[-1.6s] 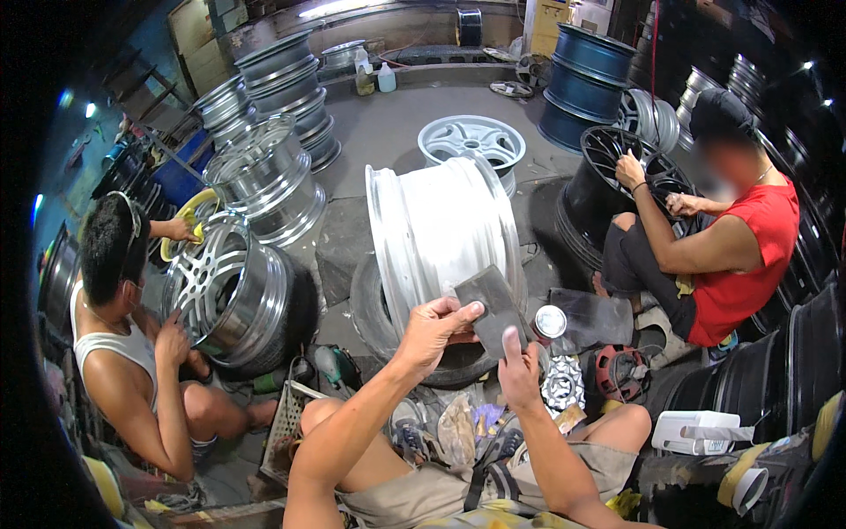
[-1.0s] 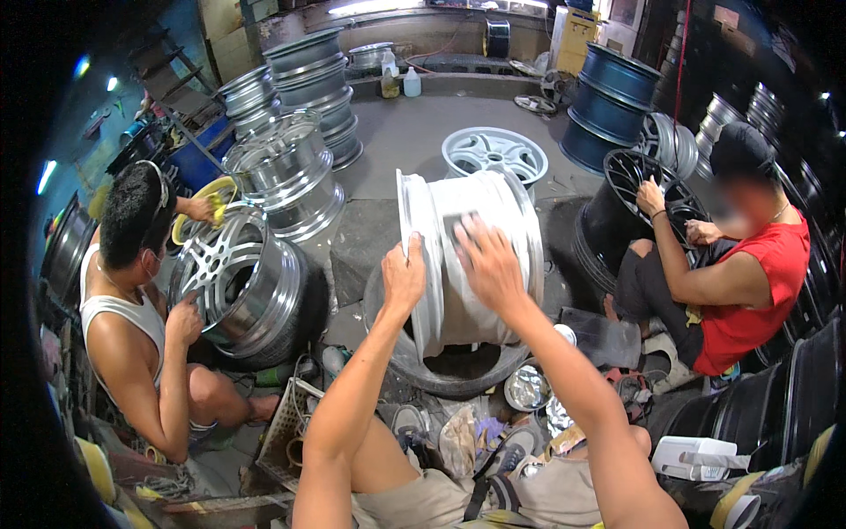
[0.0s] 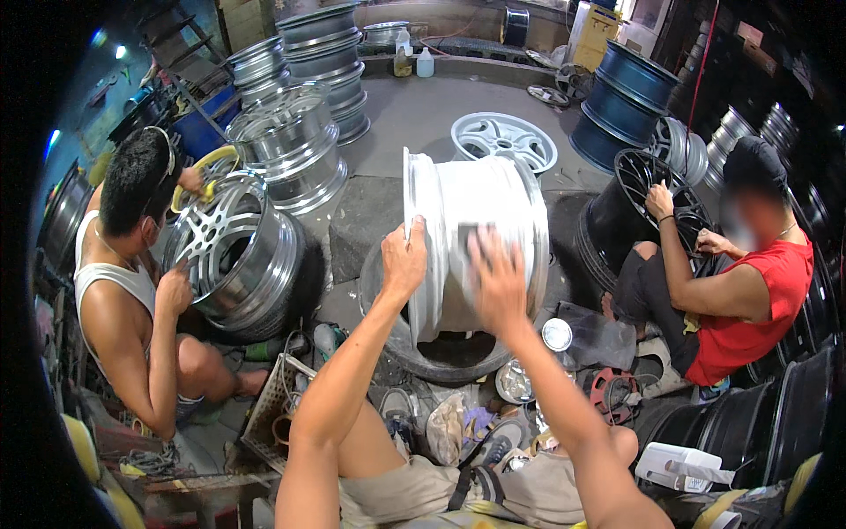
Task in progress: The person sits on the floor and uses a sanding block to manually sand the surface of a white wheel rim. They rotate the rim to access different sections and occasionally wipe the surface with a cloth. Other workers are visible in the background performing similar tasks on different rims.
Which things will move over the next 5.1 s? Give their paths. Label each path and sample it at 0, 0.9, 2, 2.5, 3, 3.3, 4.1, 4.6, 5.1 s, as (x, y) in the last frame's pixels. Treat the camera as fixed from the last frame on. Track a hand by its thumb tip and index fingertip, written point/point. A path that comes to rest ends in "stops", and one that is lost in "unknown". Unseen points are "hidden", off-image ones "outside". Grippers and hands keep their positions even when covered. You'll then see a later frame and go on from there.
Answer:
white wheel rim: (473, 245) (475, 243) (476, 259) stops
dark grey sanding block: (476, 247) (463, 285) (445, 460) (452, 457) (459, 454) stops
left hand: (420, 216)/(419, 240) (416, 217)/(417, 246) (411, 228)/(415, 251) (374, 263)/(367, 278) (380, 298)/(365, 305) (389, 327)/(375, 326) (381, 333)/(372, 330) (412, 331)/(392, 329) (426, 327)/(398, 329)
right hand: (472, 270)/(476, 239) (455, 300)/(452, 273) (451, 468)/(454, 457) (420, 411)/(427, 407) (459, 412)/(463, 403) (487, 408)/(488, 398) (488, 397)/(490, 392) (512, 391)/(500, 399) (528, 415)/(521, 417)

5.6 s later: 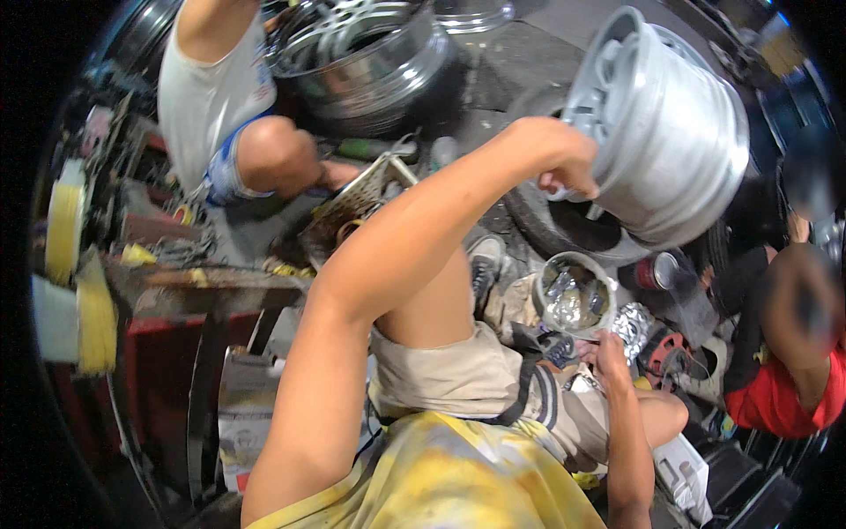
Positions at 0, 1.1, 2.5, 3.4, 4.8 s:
white wheel rim: (657, 130) (632, 130) hidden hidden (639, 128)
round plastic tub with foil scraps: (575, 295) (483, 223) (421, 319) (398, 324) hidden
small purple sandpaper piece: hidden hidden hidden (362, 315) (685, 263)
left hand: (586, 194)/(555, 185) (438, 234)/(438, 256) (362, 362)/(349, 365) (356, 320)/(360, 325) (596, 55)/(565, 80)
right hand: (600, 328)/(585, 336) (543, 247)/(533, 256) (446, 300)/(439, 299) (427, 289)/(417, 285) (678, 262)/(688, 258)

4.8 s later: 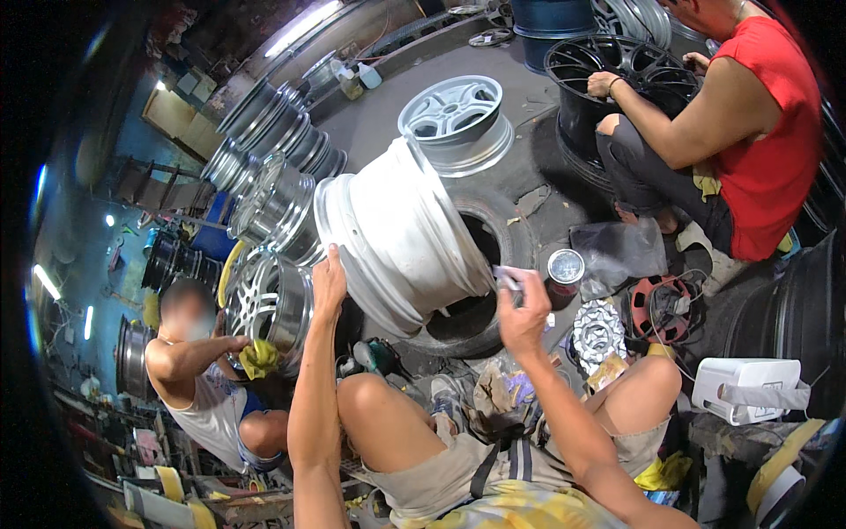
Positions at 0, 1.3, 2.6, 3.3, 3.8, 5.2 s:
white wheel rim: (403, 238) (416, 233) (421, 251) (428, 236) (430, 233) (420, 238)
small purple sandpaper piece: (508, 279) (484, 198) (503, 308) (497, 306) (462, 310) (394, 332)
left hand: (332, 242)/(342, 270) (352, 167)/(347, 177) (346, 209)/(333, 214) (349, 183)/(341, 185) (344, 190)/(345, 185) (330, 204)/(344, 203)
right hand: (501, 286)/(506, 273) (471, 212)/(477, 193) (498, 329)/(496, 321) (495, 321)/(487, 314) (475, 316)/(456, 307) (404, 329)/(396, 322)

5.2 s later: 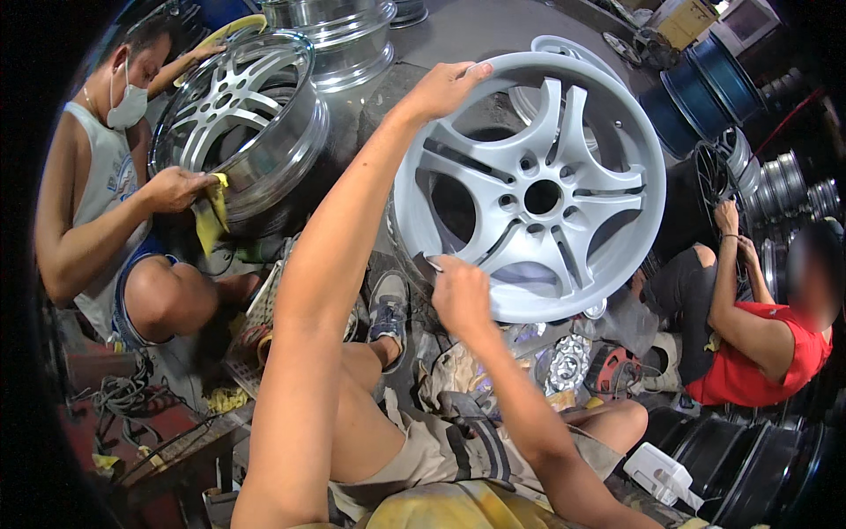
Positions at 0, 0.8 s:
small purple sandpaper piece: (428, 266) (437, 281)
left hand: (497, 69)/(487, 75) (478, 66)/(487, 72)
right hand: (448, 273)/(437, 255) (457, 309)/(434, 293)

